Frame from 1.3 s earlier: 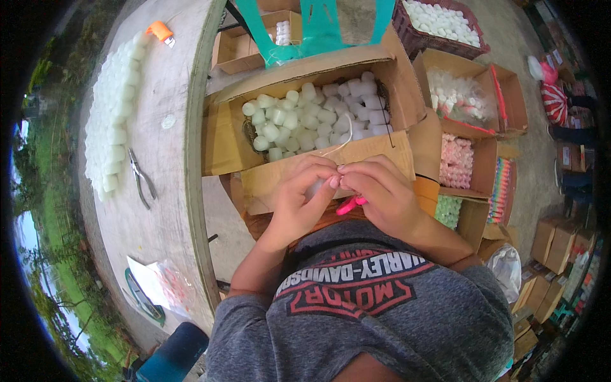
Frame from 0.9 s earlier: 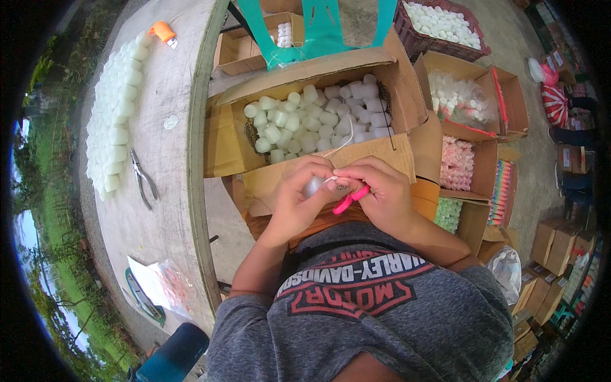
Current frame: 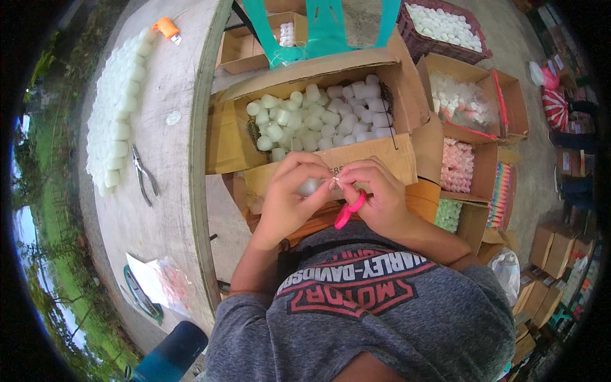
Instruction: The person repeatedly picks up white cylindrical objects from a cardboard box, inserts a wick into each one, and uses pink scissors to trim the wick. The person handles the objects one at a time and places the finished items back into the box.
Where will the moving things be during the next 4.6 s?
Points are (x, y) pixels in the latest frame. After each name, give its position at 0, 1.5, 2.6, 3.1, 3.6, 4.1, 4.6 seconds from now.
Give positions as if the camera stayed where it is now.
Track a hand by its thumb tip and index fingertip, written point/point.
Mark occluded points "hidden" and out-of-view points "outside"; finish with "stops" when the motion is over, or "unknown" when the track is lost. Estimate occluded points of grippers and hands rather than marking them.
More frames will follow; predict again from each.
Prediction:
pink-handled scissors: (350, 209) (359, 215) (385, 197) (403, 193) (370, 236) (355, 223) (354, 216)
white cylindrical candle: (309, 187) (316, 202) (319, 196) (280, 176) (291, 191) (310, 202) (314, 201)
long white wick string: (335, 179) (339, 186) (349, 180) (296, 126) (320, 141) (352, 163) (363, 167)
left hand: (330, 185)/(328, 178) (327, 195)/(330, 188) (321, 183)/(326, 185) (280, 170)/(286, 149) (289, 194)/(309, 166) (315, 205)/(335, 183) (320, 202)/(340, 182)
right hand: (341, 187)/(346, 177) (346, 197)/(351, 188) (379, 184)/(364, 180) (394, 205)/(373, 160) (367, 255)/(338, 217) (350, 249)/(334, 211) (352, 241)/(339, 211)

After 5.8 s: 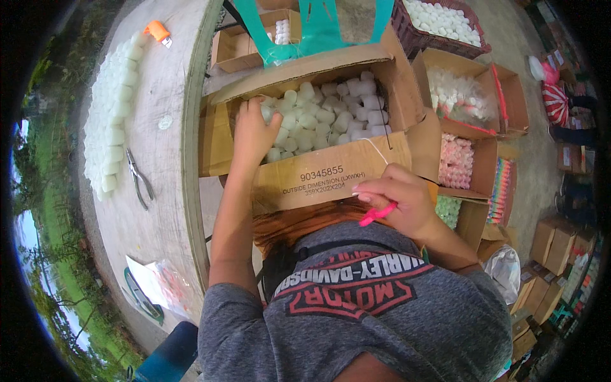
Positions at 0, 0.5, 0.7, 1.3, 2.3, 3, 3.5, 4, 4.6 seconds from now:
pink-handled scissors: (378, 213) (378, 225) (382, 221) (377, 202) (378, 196) (368, 210) (382, 205) (383, 205) (368, 208)
white cylindrical candle: hidden hidden hidden (335, 122) (332, 169) (333, 178) (324, 170) (320, 169) (333, 176)
long white wick string: (376, 150) (378, 154) (382, 151) (384, 145) (362, 168) (361, 174) stops
left hand: (282, 116)/(271, 103) (374, 110)/(361, 102) (370, 108)/(360, 97) (338, 137)/(323, 98) (313, 171)/(327, 152) (330, 190)/(329, 158) (323, 185)/(311, 151) (314, 181)/(308, 147) (330, 190)/(318, 155)
right hand: (365, 199)/(364, 190) (367, 207)/(368, 195) (369, 205)/(369, 197) (365, 183)/(366, 176) (364, 179)/(366, 158) (362, 191)/(366, 177) (376, 183)/(378, 172) (377, 181)/(385, 170) (361, 189)/(368, 175)

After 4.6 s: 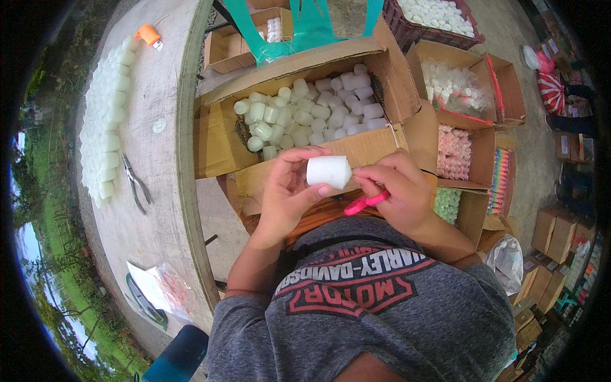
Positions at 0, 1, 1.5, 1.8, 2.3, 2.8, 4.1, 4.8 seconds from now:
pink-handled scissors: (366, 202) (347, 210) (340, 213) (339, 216) (340, 217) (351, 209) (352, 203) (348, 216)
white cylindrical candle: (328, 172) (321, 170) (316, 181) (320, 186) (320, 188) (323, 194) hidden (314, 200)
long white wick string: (355, 171) (374, 142) (307, 154) (315, 158) (316, 160) (323, 165) hidden (331, 182)
left hand: (326, 186)/(312, 151) (304, 163)/(316, 142) (294, 160)/(321, 163) (302, 163)/(327, 169) (306, 166)/(330, 173) (310, 168)/(333, 177) (338, 189)/(335, 188) (327, 184)/(327, 184)
right hand: (358, 184)/(364, 170) (338, 195)/(345, 184) (341, 200)/(330, 189) (340, 204)/(331, 194) (340, 206)/(331, 193) (351, 194)/(341, 181) (343, 187)/(344, 177) (339, 194)/(340, 186)

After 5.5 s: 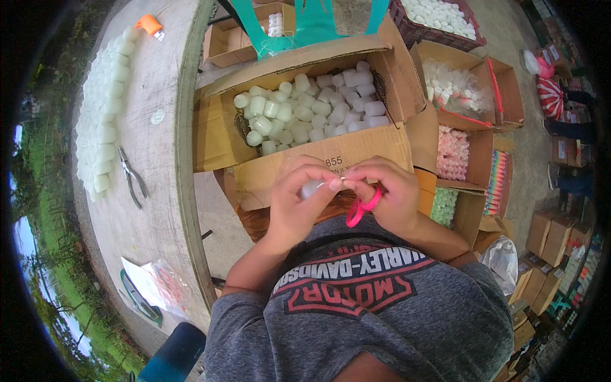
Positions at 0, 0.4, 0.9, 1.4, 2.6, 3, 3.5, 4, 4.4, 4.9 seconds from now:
pink-handled scissors: (363, 206) (362, 216) (367, 219) (360, 210) (345, 209) (346, 217) (343, 215) (370, 219) (371, 194) (376, 206)
white cylindrical candle: (312, 189) (315, 193) (309, 201) (303, 171) (281, 179) (293, 193) (300, 199) (291, 190) (262, 126) hidden
long white wick string: (343, 179) (346, 183) (331, 195) (305, 146) (298, 103) (325, 122) (345, 137) (346, 160) (347, 176) (346, 186)
left hand: (335, 184)/(333, 177) (339, 191)/(338, 189) (335, 201)/(329, 194) (322, 181)/(305, 146) (278, 177)/(295, 143) (298, 196)/(316, 160) (309, 204)/(329, 167) (300, 190)/(313, 179) (273, 130)/(273, 112) (338, 124)/(343, 105)
right hand: (346, 187)/(350, 173) (353, 186)/(356, 177) (343, 199)/(347, 185) (337, 186)/(335, 180) (347, 232)/(319, 185) (343, 244)/(326, 214) (340, 239)/(328, 216) (347, 201)/(353, 169) (362, 175)/(359, 165) (362, 190)/(362, 180)

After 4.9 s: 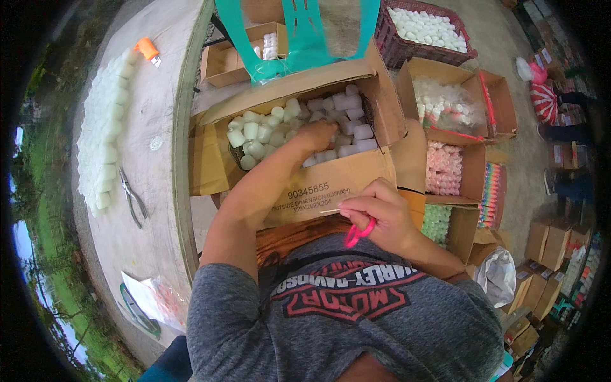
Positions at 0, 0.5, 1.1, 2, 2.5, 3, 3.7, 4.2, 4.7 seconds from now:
pink-handled scissors: (359, 230) (371, 207) (349, 222) (355, 216) (350, 217) (334, 225) (334, 228) (344, 230) (335, 239)
white cylindrical candle: hidden (320, 141) (307, 176) (298, 179) (304, 179) (309, 229) (306, 224) (303, 221) (312, 224)
long white wick string: (330, 211) (348, 175) (328, 186) (332, 186) (332, 185) hidden hidden (319, 207) (313, 251)
left hand: (330, 146)/(334, 128) (310, 133)/(324, 123) (283, 173)/(305, 153) (284, 187)/(288, 155) (290, 188)/(290, 158) (317, 203)/(323, 212) (318, 203)/(322, 198) (314, 209)/(317, 212) (322, 211)/(323, 211)
right hand: (346, 214)/(346, 205) (359, 187)/(361, 176) (343, 195)/(346, 188) (348, 196)/(350, 182) (344, 198)/(346, 185) (324, 205)/(317, 185) (331, 208)/(328, 199) (328, 219)/(329, 209) (332, 217)/(335, 211)

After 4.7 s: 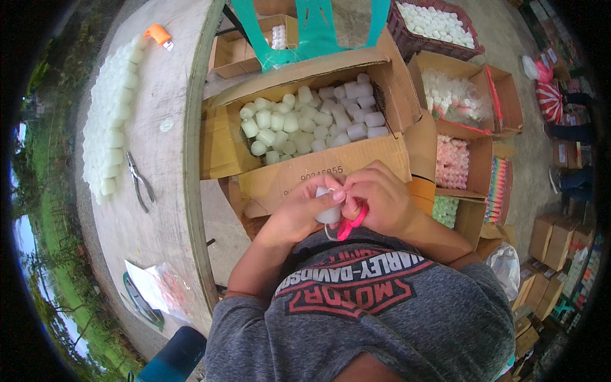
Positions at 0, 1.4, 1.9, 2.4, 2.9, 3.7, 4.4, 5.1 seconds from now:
pink-handled scissors: (351, 221) (363, 217) (339, 214) (373, 190) (351, 202) (346, 214) (356, 216) (509, 270)
white cylindrical candle: (327, 206) (307, 202) (297, 170) (309, 194) (291, 181) (295, 196) (298, 192) hidden
long white wick string: (328, 234) (337, 189) (321, 188) (341, 176) (313, 150) (317, 169) hidden hidden
left hand: (339, 193)/(339, 193) (323, 190)/(326, 185) (291, 159)/(283, 141) (325, 191)/(323, 181) (279, 155)/(274, 137) (298, 187)/(294, 141) (306, 183)/(294, 125) (312, 131)/(315, 117)
right hand: (348, 199)/(353, 191) (344, 198)/(349, 186) (322, 204)/(329, 194) (359, 168)/(359, 161) (352, 219)/(325, 182) (348, 236)/(326, 219) (357, 239)/(343, 194) (462, 298)/(465, 267)

